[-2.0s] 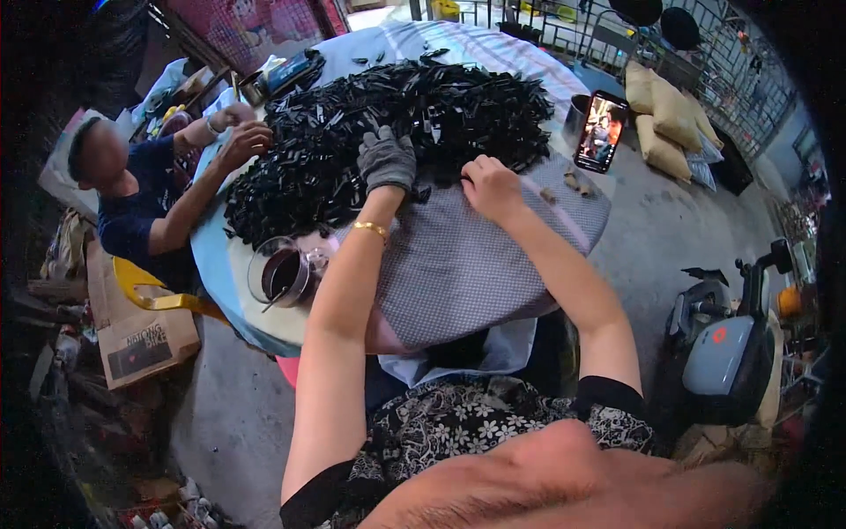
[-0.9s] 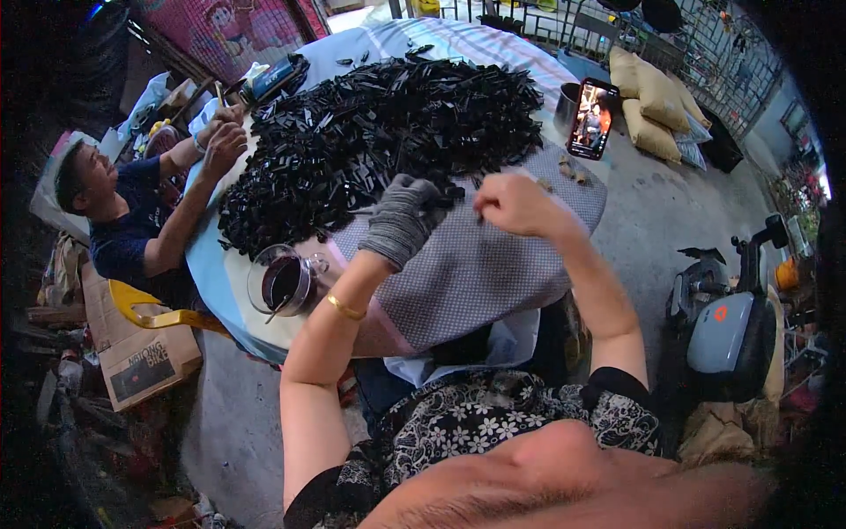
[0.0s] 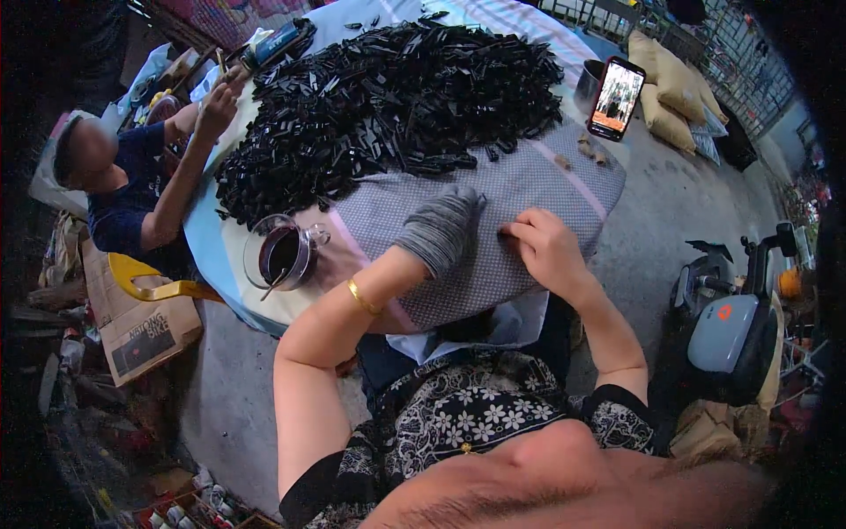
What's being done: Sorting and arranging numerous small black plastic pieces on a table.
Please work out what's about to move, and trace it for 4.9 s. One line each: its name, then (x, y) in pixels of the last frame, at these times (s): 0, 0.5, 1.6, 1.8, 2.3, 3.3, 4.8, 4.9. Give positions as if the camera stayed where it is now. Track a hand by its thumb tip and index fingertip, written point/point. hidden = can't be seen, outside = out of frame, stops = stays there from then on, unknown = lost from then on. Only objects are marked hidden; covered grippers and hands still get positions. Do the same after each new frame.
black plastic clip: (506, 235) (494, 214) (496, 225) (503, 223) (513, 226) (521, 237) (492, 262) (492, 262)
left hand: (477, 221)/(470, 200) (486, 223)/(489, 206) (480, 232)/(469, 225) (488, 228)/(480, 219) (496, 230)/(485, 225) (498, 257)/(523, 209) (470, 223)/(473, 195) (468, 210)/(472, 186)
right hand: (516, 240)/(511, 227) (507, 240)/(499, 226) (516, 228)/(512, 218) (517, 228)/(510, 217) (510, 234)/(512, 219) (503, 249)/(503, 242) (512, 191)/(504, 182) (515, 206)/(507, 194)

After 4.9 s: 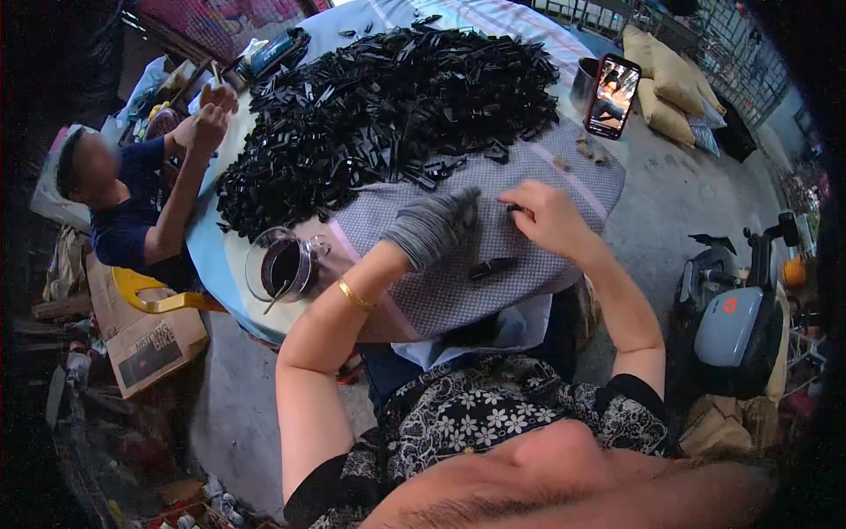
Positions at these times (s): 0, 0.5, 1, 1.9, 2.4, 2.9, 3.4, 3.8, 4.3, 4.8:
black plastic clip: (513, 209) (512, 218) (492, 221) (491, 223) (501, 222) (509, 225) (499, 228) (485, 230) (486, 257) (486, 257)
left hand: (468, 216)/(472, 193) (468, 222)/(475, 202) (476, 230)/(471, 215) (472, 234)/(463, 224) (492, 225)/(478, 213) (487, 226)/(482, 223) (493, 243)/(499, 214) (471, 228)/(478, 171) (442, 186)/(443, 166) (454, 186)/(461, 162)
right hand: (516, 211)/(507, 200) (519, 220)/(513, 212) (503, 228)/(503, 220) (507, 224)/(503, 215) (512, 225)/(510, 215) (510, 232)/(512, 222) (508, 223)/(505, 214) (500, 244)/(504, 232) (492, 149)/(493, 141) (491, 143)/(491, 140)

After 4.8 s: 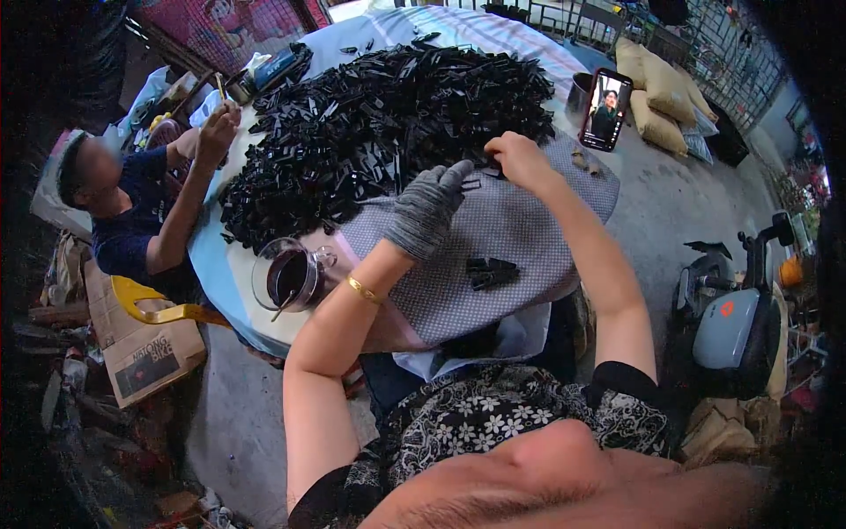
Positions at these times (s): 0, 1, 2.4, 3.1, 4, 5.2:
black plastic clip: (490, 160) (478, 218) (487, 230) (500, 227) (495, 231) (473, 254)
left hand: (455, 199)/(462, 175) (463, 231)/(469, 210) (472, 242)/(462, 230) (489, 232)/(479, 223) (487, 235)/(489, 216) (437, 204)/(442, 192)
right hand: (490, 157)/(489, 154) (507, 214)/(503, 207) (505, 231)/(498, 224) (502, 232)/(498, 222) (506, 235)/(505, 220) (464, 178)/(471, 171)

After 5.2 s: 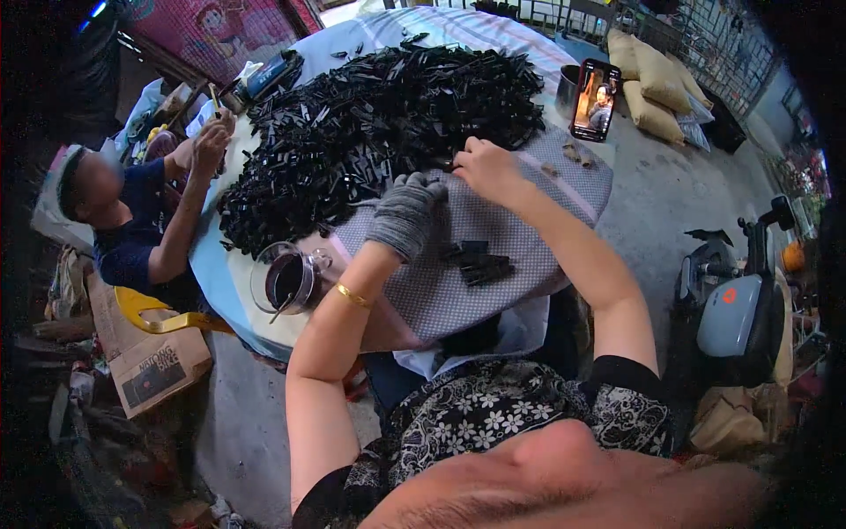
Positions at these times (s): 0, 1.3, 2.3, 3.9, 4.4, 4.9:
black plastic clip: (449, 165) (474, 210) (482, 217) (493, 212) (487, 218) (507, 216)
left hand: (429, 203)/(434, 191) (464, 218)/(462, 207) (462, 232)/(456, 220) (482, 219)/(472, 215) (477, 222)/(467, 213) (493, 248)/(508, 199)
right hand: (456, 175)/(462, 168) (485, 214)/(478, 208) (497, 217)/(491, 203) (496, 219)/(499, 208) (501, 224)/(497, 210) (495, 235)/(494, 225)

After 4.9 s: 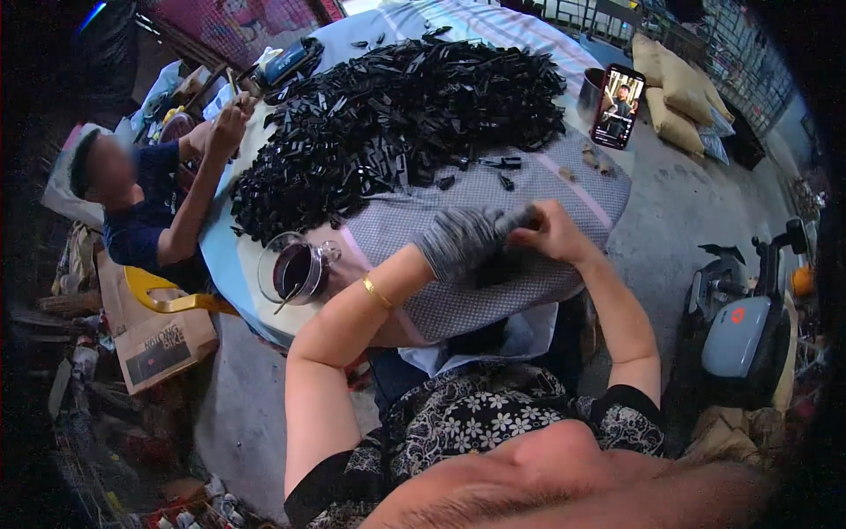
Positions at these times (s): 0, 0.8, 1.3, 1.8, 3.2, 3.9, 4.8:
black plastic clip: (524, 220) (498, 248) stops
black plastic clip: hidden hidden (487, 203) (492, 209) (515, 212) (517, 216) (503, 247)
left hand: (506, 251)/(525, 203) (408, 174)/(400, 142) (487, 202)/(480, 166) (480, 218)/(479, 206) (499, 224)/(494, 216) (501, 220)/(503, 208) (485, 202)/(482, 195)
right hand: (509, 238)/(510, 228) (495, 205)/(493, 195) (503, 222)/(496, 214) (508, 213)/(500, 207) (517, 219)/(517, 210) (520, 224)/(520, 210) (504, 180)/(506, 168)

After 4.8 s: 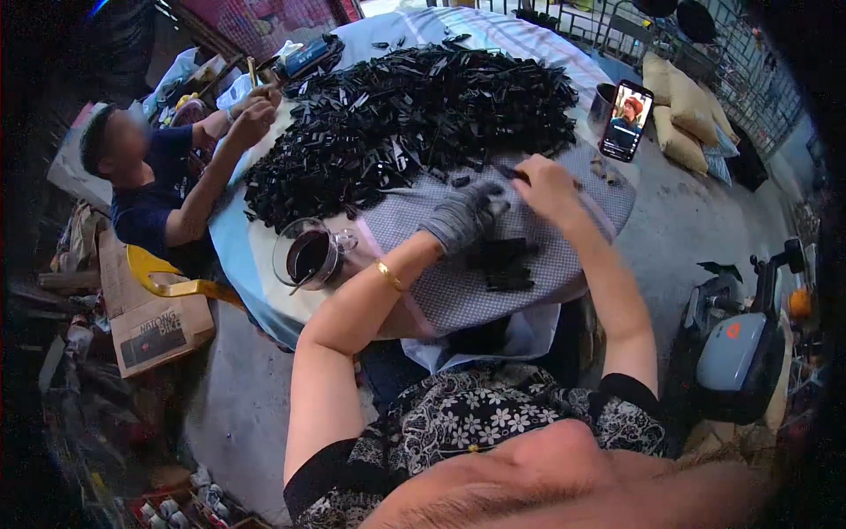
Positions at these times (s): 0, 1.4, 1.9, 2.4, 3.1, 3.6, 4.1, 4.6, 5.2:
black plastic clip: (510, 173) (481, 207) (477, 202) (499, 211) (501, 202) (506, 210) (510, 211) (492, 231) (501, 235)
left hand: (497, 202)/(494, 196) (487, 213)/(465, 207) (474, 210)/(459, 200) (486, 219)/(474, 208) (500, 213)/(486, 204) (499, 215)/(489, 208) (508, 217)/(506, 198) (471, 194)/(475, 164) (472, 205)/(477, 195)
right hand: (515, 183)/(517, 172) (490, 187)/(494, 178) (486, 185)/(482, 172) (518, 211)/(511, 204) (517, 209)/(506, 192) (511, 216)/(513, 207) (517, 219)/(514, 205) (508, 232)/(510, 223) (483, 174)/(480, 169)

